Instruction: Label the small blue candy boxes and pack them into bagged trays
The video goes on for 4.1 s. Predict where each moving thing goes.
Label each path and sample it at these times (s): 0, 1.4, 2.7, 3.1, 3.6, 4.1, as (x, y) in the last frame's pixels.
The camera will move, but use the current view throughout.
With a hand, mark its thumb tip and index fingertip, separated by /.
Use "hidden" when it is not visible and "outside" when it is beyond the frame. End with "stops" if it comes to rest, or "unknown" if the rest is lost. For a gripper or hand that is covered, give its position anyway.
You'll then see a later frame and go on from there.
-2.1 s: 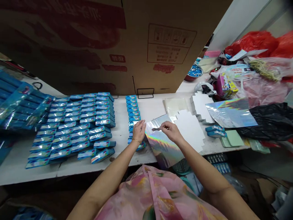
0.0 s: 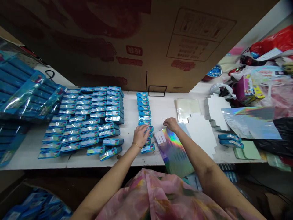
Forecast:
holographic sticker sheet: (176, 152) (185, 150) (182, 154) (181, 153) (174, 148) (176, 151)
holographic label strip: hidden hidden hidden hidden (167, 137) (150, 132)
left hand: (149, 130)/(150, 126) (172, 130)/(173, 131) (170, 132)/(169, 132) (169, 132)/(167, 132) (155, 129)/(155, 127) (145, 133)/(144, 129)
right hand: (165, 123)/(163, 124) (177, 131)/(173, 128) (173, 133)/(169, 129) (173, 135)/(169, 130) (172, 136)/(171, 135) (153, 131)/(156, 134)

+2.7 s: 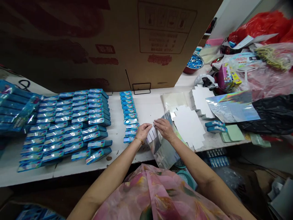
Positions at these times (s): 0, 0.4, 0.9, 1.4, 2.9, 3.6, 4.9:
holographic sticker sheet: (165, 145) (164, 144) (157, 140) (158, 143) (159, 142) (162, 142) (144, 141)
holographic label strip: hidden hidden (148, 131) (132, 128) (129, 120) hidden hidden
left hand: (153, 126)/(152, 126) (151, 126)/(150, 127) (138, 126)/(139, 124) (126, 130)/(127, 127) (130, 125)/(132, 122) (147, 124)/(148, 126) (118, 118)/(122, 118)
right hand: (156, 127)/(152, 123) (156, 128)/(151, 124) (152, 129)/(151, 129) (134, 128)/(138, 130) (152, 121)/(149, 119) (150, 122)/(149, 123) (124, 117)/(127, 119)

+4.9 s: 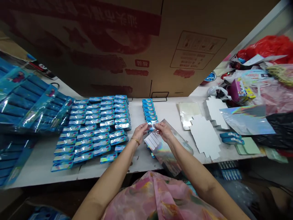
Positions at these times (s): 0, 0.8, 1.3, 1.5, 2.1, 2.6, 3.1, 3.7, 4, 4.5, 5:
holographic label strip: (152, 126) (150, 123) (151, 118) (151, 118) (151, 118) (151, 118) (151, 118) (151, 118) (151, 118) hidden hidden
holographic label strip: hidden hidden hidden hidden hidden hidden hidden (165, 133) (159, 127) (147, 119) (149, 118)
left hand: (148, 125)/(148, 124) (146, 124)/(145, 122) (151, 126)/(151, 125) (159, 130)/(157, 131) (158, 132)/(157, 134) (156, 130)/(156, 132) (157, 130)/(158, 132) (156, 130)/(156, 132) (151, 126)/(153, 126) (144, 120)/(142, 117) (145, 118)/(143, 116)
right hand: (156, 124)/(156, 126) (155, 122)/(155, 122) (167, 122)/(161, 120) (163, 126)/(159, 125) (162, 131)/(158, 130) (166, 128)/(164, 128) (162, 131)/(158, 129) (167, 131)/(166, 132) (166, 125)/(165, 126) (153, 117)/(153, 119) (153, 116)/(153, 116)

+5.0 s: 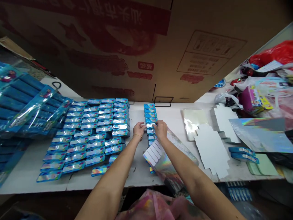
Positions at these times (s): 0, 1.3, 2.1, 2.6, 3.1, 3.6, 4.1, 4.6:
holographic sticker sheet: (169, 161) (174, 170) (168, 159) (165, 159) (165, 159) (167, 157) (169, 161) (170, 160)
holographic label strip: hidden hidden (161, 131) (150, 123) (149, 120) (151, 120) stops
left hand: (146, 126)/(144, 123) (162, 142)/(165, 142) (154, 138)/(156, 136) (145, 120)/(144, 119) (144, 120)/(142, 117) (156, 131)/(154, 130) (162, 136)/(160, 135) (160, 135)/(161, 136)
right hand: (155, 124)/(155, 124) (166, 140)/(164, 140) (169, 133)/(168, 135) (154, 120)/(155, 123) (153, 118)/(153, 119) (165, 123)/(160, 121) (163, 134)/(159, 131) (164, 136)/(160, 134)

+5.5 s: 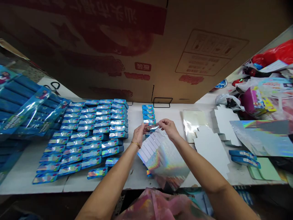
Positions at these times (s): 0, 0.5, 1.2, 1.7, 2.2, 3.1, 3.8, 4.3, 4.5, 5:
holographic sticker sheet: (165, 161) (165, 161) (165, 161) (166, 163) (177, 167) outside (137, 195) (141, 174) (141, 161) (139, 155)
holographic label strip: (153, 128) (145, 117) (147, 116) (150, 116) hidden hidden hidden hidden hidden hidden
holographic label strip: hidden hidden hidden hidden hidden hidden hidden hidden (150, 144) (147, 117)
left hand: (146, 123)/(149, 124) (142, 117)/(138, 113) (140, 122)/(144, 118) (157, 134)/(157, 135) (182, 152)/(179, 147) outside (148, 193)/(147, 192) (147, 155)/(148, 158) (145, 139)/(145, 142) (139, 115)/(143, 118)
right hand: (159, 123)/(159, 124) (150, 115)/(150, 117) (155, 119)/(152, 116) (162, 130)/(159, 129) (190, 147)/(187, 148) outside (166, 189)/(163, 182) (153, 159)/(149, 155) (153, 144)/(150, 144) (151, 116)/(151, 118)

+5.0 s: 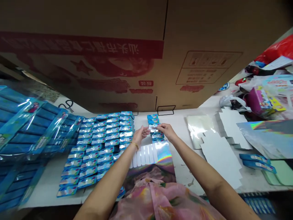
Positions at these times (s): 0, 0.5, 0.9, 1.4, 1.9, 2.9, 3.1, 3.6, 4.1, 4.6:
holographic label strip: (153, 128) (151, 123) (150, 120) (151, 120) (153, 120) (153, 120) (153, 120) (153, 120) hidden hidden
holographic label strip: hidden hidden hidden hidden hidden hidden (155, 143) (152, 127) (148, 116) (150, 115)
left hand: (146, 127)/(150, 129) (148, 124)/(145, 123) (146, 121)/(144, 119) (148, 121)/(146, 119) (154, 141)/(152, 142) (153, 143)/(151, 149) (153, 142)/(151, 148) (149, 126)/(148, 125) (145, 116)/(144, 114) (145, 117)/(144, 115)
right hand: (157, 127)/(157, 129) (155, 122)/(155, 124) (154, 119)/(153, 120) (156, 119)/(156, 119) (158, 126)/(154, 125) (158, 147)/(154, 146) (158, 146)/(156, 147) (155, 123)/(154, 124) (154, 114)/(152, 116) (155, 115)/(155, 113)

